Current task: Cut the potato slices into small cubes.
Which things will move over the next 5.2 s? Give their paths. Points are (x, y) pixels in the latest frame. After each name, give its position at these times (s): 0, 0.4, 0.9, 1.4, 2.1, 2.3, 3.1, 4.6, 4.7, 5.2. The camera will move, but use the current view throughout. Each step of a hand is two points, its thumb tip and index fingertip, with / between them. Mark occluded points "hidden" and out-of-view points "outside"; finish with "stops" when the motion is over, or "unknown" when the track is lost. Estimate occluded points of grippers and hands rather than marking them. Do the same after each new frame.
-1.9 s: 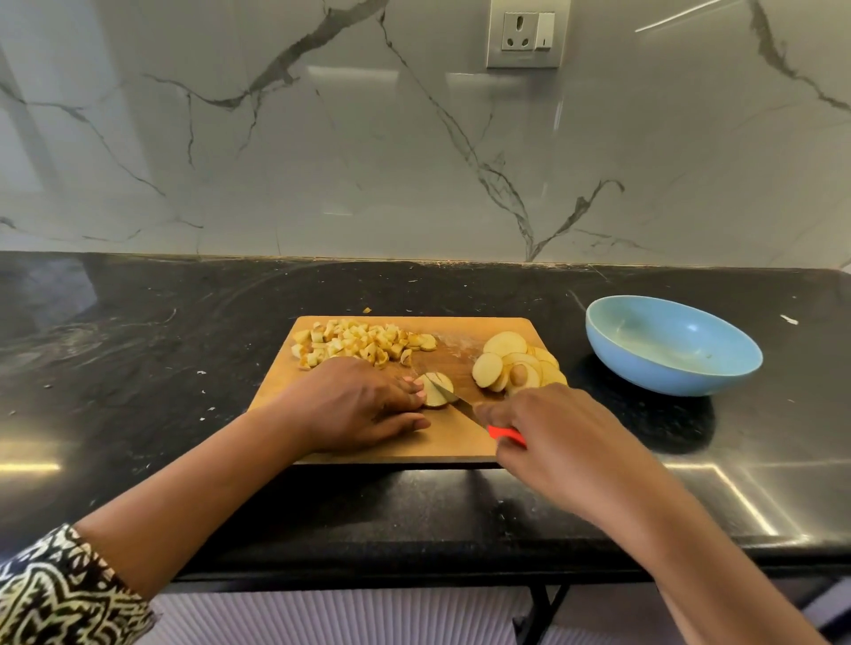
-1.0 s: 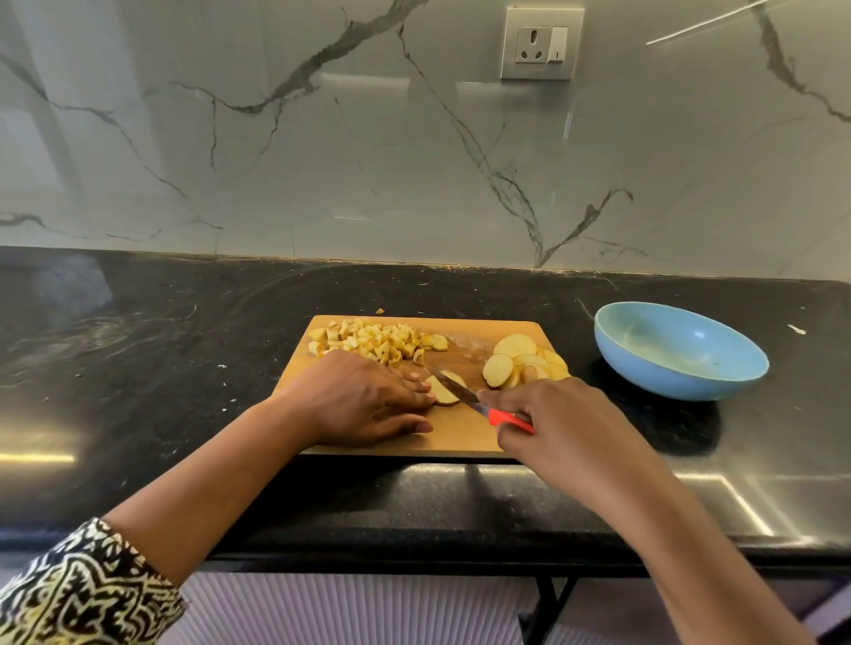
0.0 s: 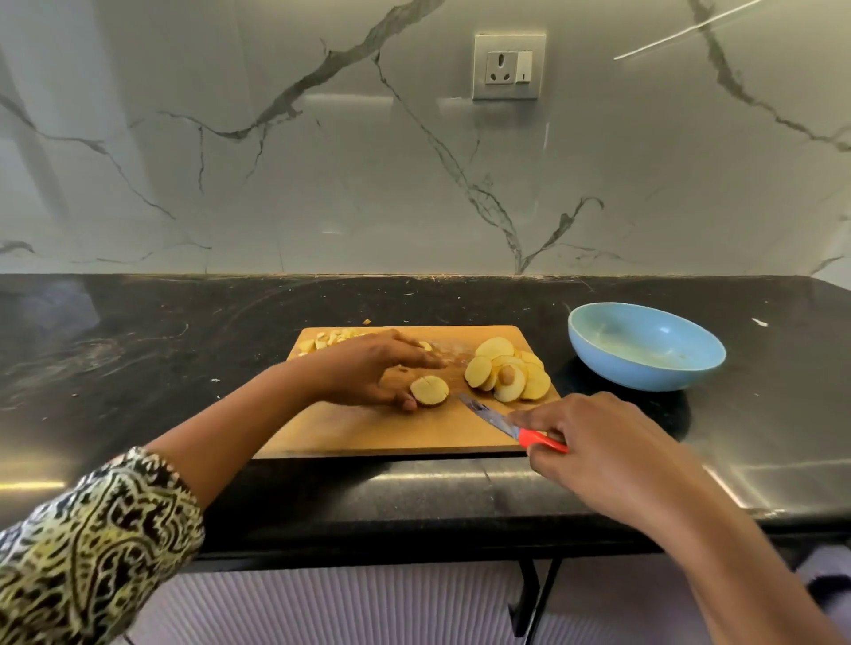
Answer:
red-handled knife: (517, 434) (512, 430) (476, 418) (450, 422) (434, 419) (455, 442) (452, 440) (543, 346) (541, 347) (483, 377)
thick round potato slice: (477, 371) (477, 371) (477, 371) (477, 371) (477, 371) (477, 371) (477, 371) (468, 367) (465, 363) (421, 401)
left hand: (415, 403)/(445, 363) (426, 397)/(435, 377) (421, 397)/(419, 372) (424, 395)/(421, 379) (419, 395)/(409, 377) (418, 396)/(410, 372) (404, 384)/(397, 369) (482, 385)/(482, 348) (472, 375)/(472, 346) (421, 368)/(431, 354)
right hand: (523, 426)/(488, 396) (514, 425)/(487, 390) (469, 404)/(452, 370) (442, 409)/(430, 387) (425, 410)/(418, 392) (448, 429)/(430, 397) (449, 439)/(427, 403) (536, 353)/(547, 315) (533, 356)/(545, 317) (486, 382)/(477, 345)

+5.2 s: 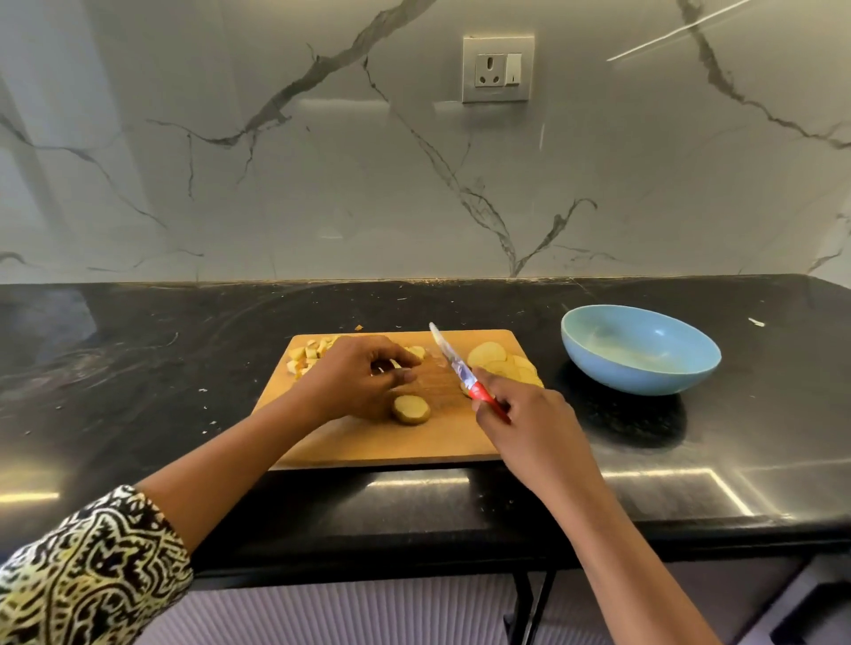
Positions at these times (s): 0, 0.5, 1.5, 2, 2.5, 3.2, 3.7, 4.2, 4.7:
red-handled knife: (472, 384) (479, 425) (501, 438) (466, 415) (483, 442) (448, 423) (479, 466) (534, 427) (504, 446)
left hand: (411, 375)/(421, 360) (405, 410)/(419, 401) (403, 428)/(422, 406) (400, 427)/(418, 406) (402, 428)/(419, 405) (399, 428)/(413, 408) (401, 422)/(414, 408) (446, 416)/(450, 400) (405, 408)/(429, 393)
right hand: (475, 389)/(466, 351) (478, 414)/(456, 375) (500, 424)/(463, 408) (468, 406)/(440, 383) (491, 435)/(459, 428) (443, 412)/(420, 399) (478, 449)/(446, 417) (537, 424)/(517, 388) (505, 436)/(482, 400)

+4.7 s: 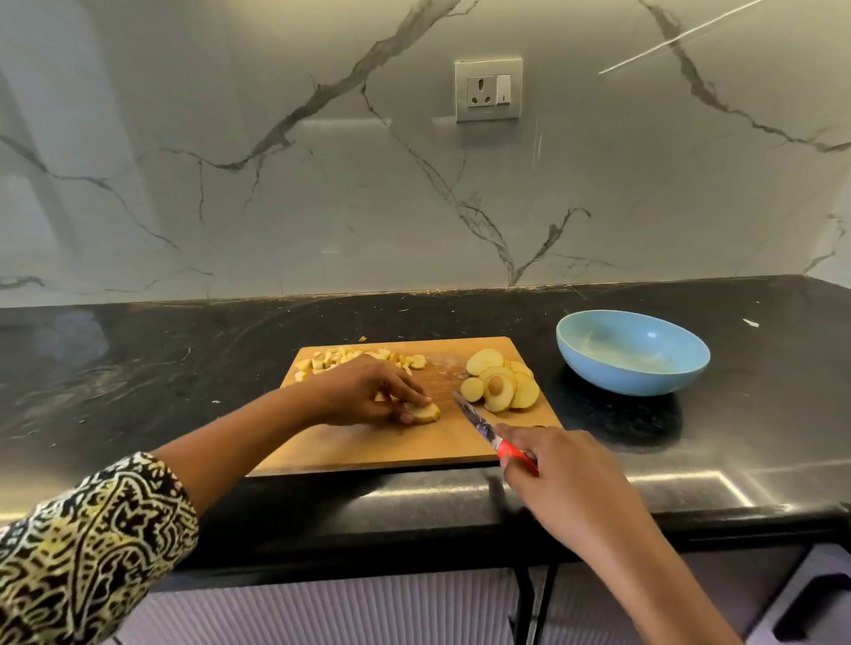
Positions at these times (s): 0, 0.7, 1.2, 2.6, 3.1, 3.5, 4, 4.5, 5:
red-handled knife: (500, 446) (463, 425) (444, 423) (427, 434) (469, 409) (477, 379) (478, 369) (492, 320) (510, 313)
thick round potato slice: (422, 411) (417, 400) (418, 400) (420, 401) (416, 400) (396, 376) hidden hidden hidden
left hand: (408, 413)/(430, 399) (422, 399)/(415, 377) (424, 397)/(418, 379) (406, 403)/(402, 392) (398, 385)/(396, 362) (416, 378)/(418, 369) (426, 392)/(443, 379) (402, 379)/(408, 340) (412, 368)/(420, 324)
right hand: (500, 435)/(478, 402) (461, 413)/(443, 376) (437, 418)/(429, 414) (421, 424)/(408, 405) (472, 412)/(450, 378) (477, 389)/(470, 350) (475, 373)/(470, 334) (491, 327)/(494, 295) (508, 317)/(512, 289)

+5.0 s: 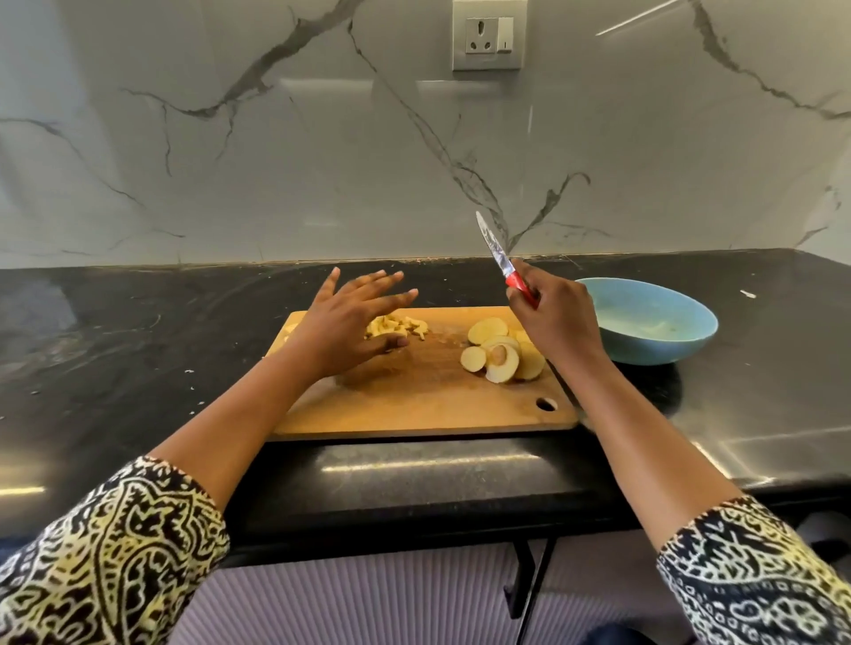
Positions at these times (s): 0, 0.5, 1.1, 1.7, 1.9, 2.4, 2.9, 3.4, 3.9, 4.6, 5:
red-handled knife: (512, 277) (561, 266) (543, 267) (497, 255) (471, 276) (472, 306) (465, 372) (462, 386) (453, 386) (491, 375) (448, 409)
tiny potato end slice with skin: (497, 355) (496, 352) (491, 353) (470, 341) (419, 357) (409, 375) (408, 374) (410, 375) (410, 378) (418, 379) (404, 375)
left hand: (407, 335)/(414, 288) (500, 364)/(510, 339) (499, 355)/(504, 336) (478, 348)/(477, 335) (424, 363)/(430, 354) (392, 376)/(406, 368) (395, 390)/(414, 377) (396, 390)/(415, 379) (399, 390)/(416, 378) (410, 378)/(411, 369) (402, 369)/(399, 366)
right hand: (511, 281)/(515, 251) (555, 275)/(565, 244) (540, 282)/(548, 244) (504, 267)/(508, 228) (477, 280)/(481, 247) (468, 316)/(471, 308) (470, 373)/(465, 366) (460, 372)/(429, 347) (460, 375)/(436, 376) (494, 365)/(460, 337) (447, 398)/(423, 349)

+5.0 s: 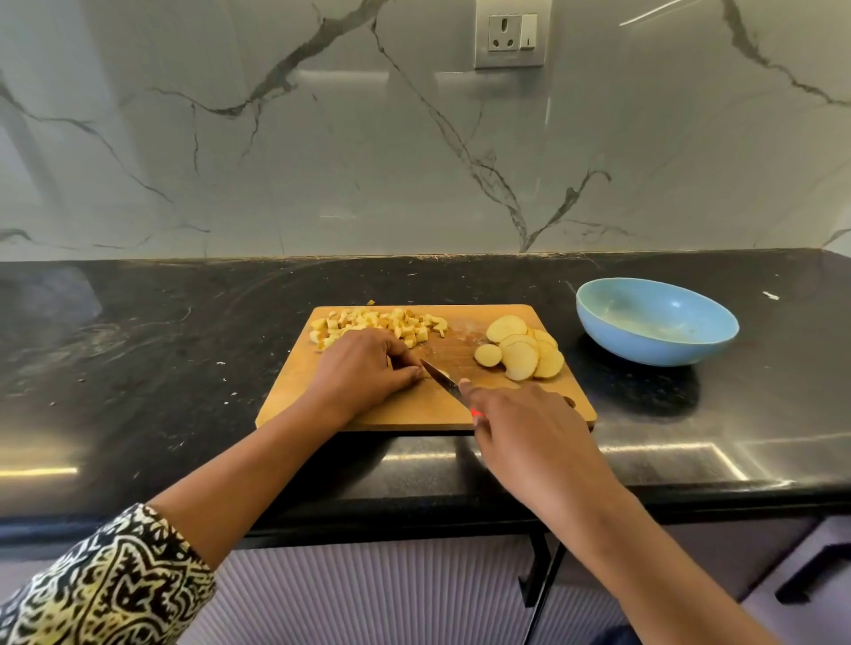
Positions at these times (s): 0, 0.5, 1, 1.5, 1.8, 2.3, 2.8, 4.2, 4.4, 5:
red-handled knife: (469, 406) (485, 418) (523, 400) (507, 403) (490, 416) (498, 414) (487, 364) (547, 329) (517, 362) (496, 379)
tiny potato end slice with skin: (425, 371) (436, 372) (436, 372) (445, 368) (441, 370) (410, 342) hidden hidden hidden hidden
small round potato slice: (488, 355) (488, 355) (488, 355) (488, 355) (488, 355) (488, 355) hidden (468, 350) (438, 365) (441, 368)
left hand: (423, 366)/(420, 363) (412, 353)/(407, 350) (419, 344)/(422, 326) (449, 361)/(440, 352) (445, 359)/(438, 352) (426, 341)/(424, 329) (419, 313)/(439, 319) (483, 363)/(475, 332) (442, 376)/(442, 341) (436, 382)/(446, 366)
right hand: (469, 395)/(446, 347) (497, 411)/(465, 396) (529, 391)/(503, 375) (510, 389)/(486, 349) (496, 401)/(468, 361) (510, 402)/(472, 362) (493, 370)/(477, 336) (546, 331)/(548, 296) (519, 369)/(502, 329) (502, 366)/(470, 349)

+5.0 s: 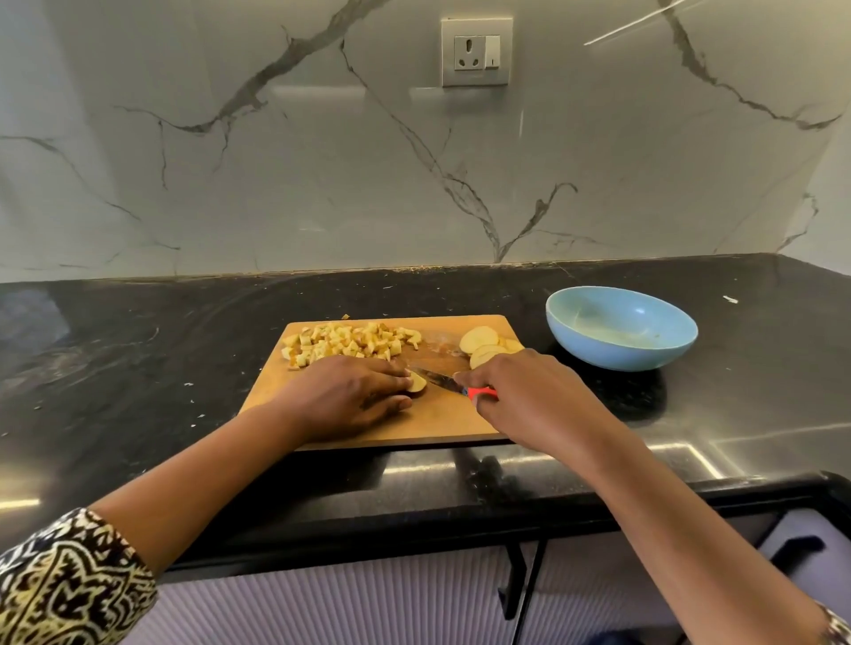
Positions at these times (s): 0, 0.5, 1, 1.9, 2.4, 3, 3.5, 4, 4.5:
red-handled knife: (467, 391) (482, 408) (465, 400) (471, 428) (437, 414) (455, 441) (463, 390) (488, 392) (484, 401)
left hand: (408, 396)/(419, 378) (408, 393)/(422, 379) (408, 397)/(413, 390) (407, 397)/(413, 394) (404, 404)/(409, 398) (403, 403)/(408, 393) (400, 394)/(413, 368) (431, 398)/(437, 359) (405, 390)/(434, 376)
right hand: (472, 377)/(441, 362) (490, 397)/(455, 384) (465, 391)/(436, 366) (476, 413)/(448, 407) (434, 400)/(416, 379) (458, 431)/(429, 408) (466, 390)/(447, 361) (490, 388)/(474, 360) (485, 397)/(469, 364)

